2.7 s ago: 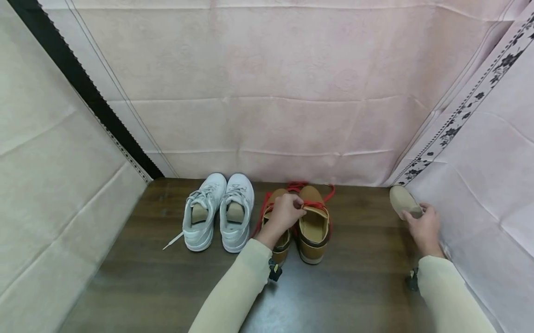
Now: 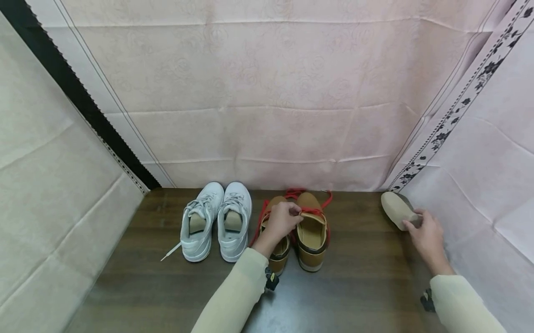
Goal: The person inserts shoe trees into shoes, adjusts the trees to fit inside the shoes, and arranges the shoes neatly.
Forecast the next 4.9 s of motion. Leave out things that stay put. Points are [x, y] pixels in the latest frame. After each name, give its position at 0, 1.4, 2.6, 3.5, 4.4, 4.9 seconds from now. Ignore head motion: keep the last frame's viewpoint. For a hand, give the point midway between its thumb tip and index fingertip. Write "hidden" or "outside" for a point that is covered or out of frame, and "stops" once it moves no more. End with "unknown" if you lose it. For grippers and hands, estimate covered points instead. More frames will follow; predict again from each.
beige shoe tree: [399, 210] [366, 215] [352, 220] [341, 228] [325, 238] [320, 235]
right hand: [408, 216] [378, 219] [365, 222] [357, 227] [336, 236] [328, 233]

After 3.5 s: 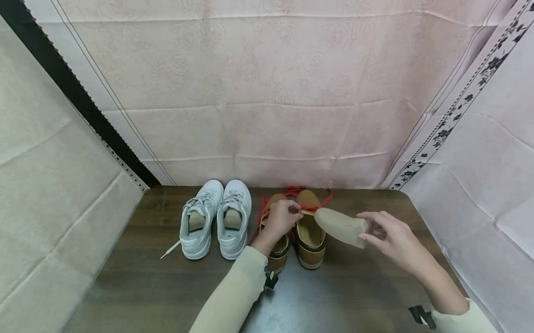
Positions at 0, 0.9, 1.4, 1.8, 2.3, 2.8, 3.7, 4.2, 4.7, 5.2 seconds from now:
beige shoe tree: [340, 227] [323, 236] [318, 234] [313, 232] [308, 229] [306, 229] [310, 228] stops
right hand: [357, 226] [335, 234] [327, 231] [322, 231] [314, 226] [309, 226] [310, 221] stops

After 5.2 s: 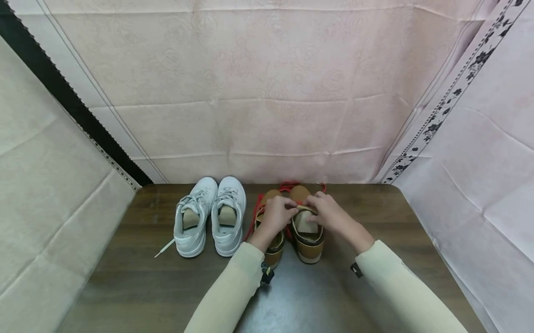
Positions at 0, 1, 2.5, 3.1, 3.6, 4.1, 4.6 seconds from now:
beige shoe tree: [306, 222] [304, 218] [297, 211] stops
brown shoe with red laces: [306, 225] [306, 225] [302, 227] [296, 218] stops
brown shoe with red laces: [270, 229] [270, 229] [271, 230] [269, 219] stops
left hand: [297, 208] [297, 208] [256, 224] [256, 212] stops
right hand: [303, 214] [303, 211] [312, 223] [305, 214] stops

